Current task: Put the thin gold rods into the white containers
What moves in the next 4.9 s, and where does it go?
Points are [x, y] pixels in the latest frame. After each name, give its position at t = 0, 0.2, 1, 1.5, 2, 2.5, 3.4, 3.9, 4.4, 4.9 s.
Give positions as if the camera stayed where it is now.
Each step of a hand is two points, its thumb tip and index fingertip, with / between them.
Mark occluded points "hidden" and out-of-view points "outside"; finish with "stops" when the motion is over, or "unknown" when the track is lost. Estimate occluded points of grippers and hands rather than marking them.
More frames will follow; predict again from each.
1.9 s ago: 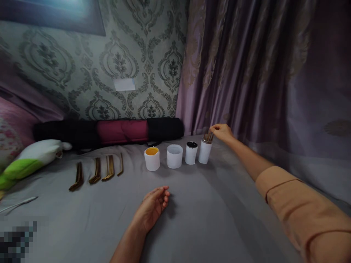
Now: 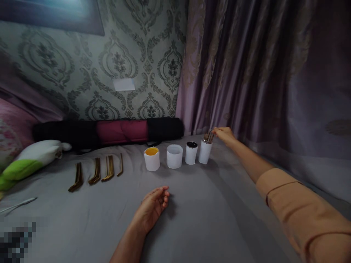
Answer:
left hand: [164, 189]/[167, 188] [164, 189]/[167, 188] [164, 189]/[167, 187] [165, 189]/[167, 187] [164, 189]/[167, 187] [165, 189]/[167, 188] [164, 188]/[164, 187] [161, 184]/[160, 184] [145, 176]/[145, 177] [125, 175]/[127, 173]
right hand: [214, 128]/[212, 132] [215, 128]/[212, 132] [221, 124]/[217, 126] [222, 128]/[218, 130] [210, 144]/[208, 149] [182, 164]/[180, 171] [176, 172]/[175, 177] stops

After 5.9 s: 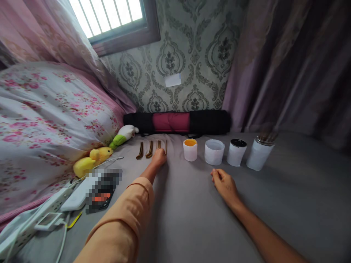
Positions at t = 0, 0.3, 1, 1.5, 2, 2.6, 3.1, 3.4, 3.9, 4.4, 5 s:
thin gold rod: hidden hidden hidden hidden hidden hidden [161, 148] [164, 148] [168, 148] [170, 149] [174, 152]

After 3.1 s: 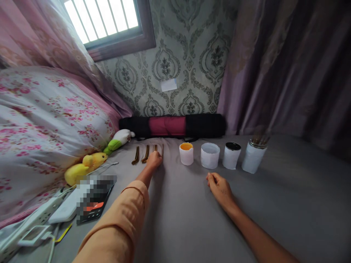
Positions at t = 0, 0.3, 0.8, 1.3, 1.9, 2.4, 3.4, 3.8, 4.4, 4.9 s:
thin gold rod: [157, 152] [160, 152] [164, 152] [166, 153] [170, 157] [171, 158] [178, 151] [189, 153] [211, 167] [213, 174]
right hand: [209, 174]/[207, 180] [209, 174]/[207, 180] [209, 174]/[207, 181] [209, 174]/[207, 181] [208, 175]/[206, 181] [208, 175]/[206, 181] [207, 176]/[204, 179] [207, 176]/[204, 176] [204, 177]/[202, 173] [204, 177]/[201, 174]

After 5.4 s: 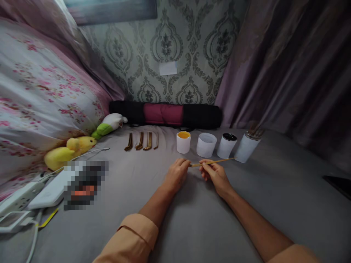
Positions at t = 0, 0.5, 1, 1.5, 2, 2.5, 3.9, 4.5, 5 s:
right hand: [204, 163]/[200, 162] [205, 162]/[202, 162] [205, 162]/[202, 162] [205, 163]/[202, 163] [205, 163]/[202, 164] [209, 161]/[206, 162] [232, 158]/[225, 158] stops

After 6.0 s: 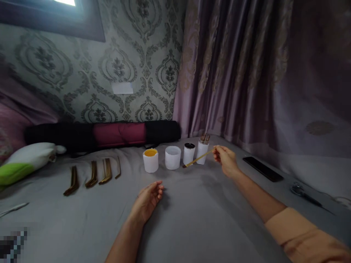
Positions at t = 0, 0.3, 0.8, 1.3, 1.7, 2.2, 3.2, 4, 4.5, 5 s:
thin gold rod: [199, 159] [209, 150] [219, 134] [220, 125] [218, 125] [216, 129] [209, 136] [206, 139] stops
right hand: [216, 146]/[214, 148] [226, 137]/[224, 139] [236, 120]/[233, 122] [237, 110]/[233, 112] [234, 110]/[229, 113] [230, 113]/[226, 115] [214, 124]/[212, 127] [209, 131]/[208, 133] [208, 132]/[208, 133] [207, 133]/[207, 134]

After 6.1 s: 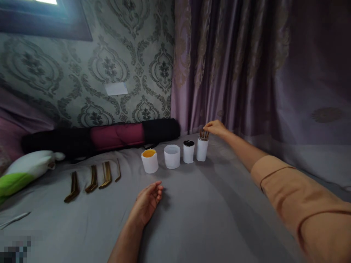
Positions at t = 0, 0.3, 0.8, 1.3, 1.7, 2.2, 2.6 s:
right hand: [204, 129]/[204, 129] [204, 127]/[204, 129] [206, 128]/[207, 129] [207, 128]/[209, 131] [208, 129]/[208, 130] [206, 135]/[208, 134] [206, 136]/[208, 136]

